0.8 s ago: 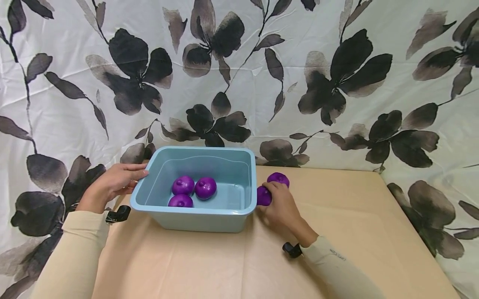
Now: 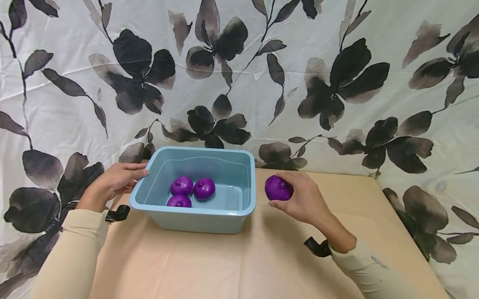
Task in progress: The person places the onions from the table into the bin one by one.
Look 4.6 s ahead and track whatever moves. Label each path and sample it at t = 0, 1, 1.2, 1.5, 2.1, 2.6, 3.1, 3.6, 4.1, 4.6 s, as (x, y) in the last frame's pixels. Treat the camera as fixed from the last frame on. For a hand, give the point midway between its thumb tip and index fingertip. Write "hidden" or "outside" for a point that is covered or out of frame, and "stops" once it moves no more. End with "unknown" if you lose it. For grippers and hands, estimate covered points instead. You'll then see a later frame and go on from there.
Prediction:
purple onion: (278, 189) (234, 181) (224, 180) (208, 179) (199, 171) (188, 184) (191, 195) (189, 202) (199, 205) (199, 205)
right hand: (277, 189) (232, 184) (221, 183) (209, 182) (199, 177) (188, 185) (195, 197) (193, 203) (209, 163) (273, 160)

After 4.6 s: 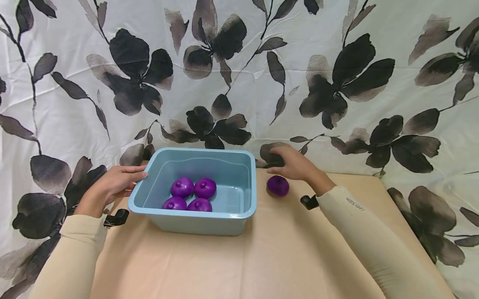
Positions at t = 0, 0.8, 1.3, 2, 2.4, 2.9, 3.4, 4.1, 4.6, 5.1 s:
purple onion: (278, 186) (274, 184) (273, 183) (272, 173) (269, 170) (251, 164) (229, 170) (220, 180) (219, 190) (220, 194)
right hand: (274, 161) (276, 183) (275, 183) (273, 174) (268, 171) (250, 168) (229, 176) (222, 185) (222, 192) (224, 196)

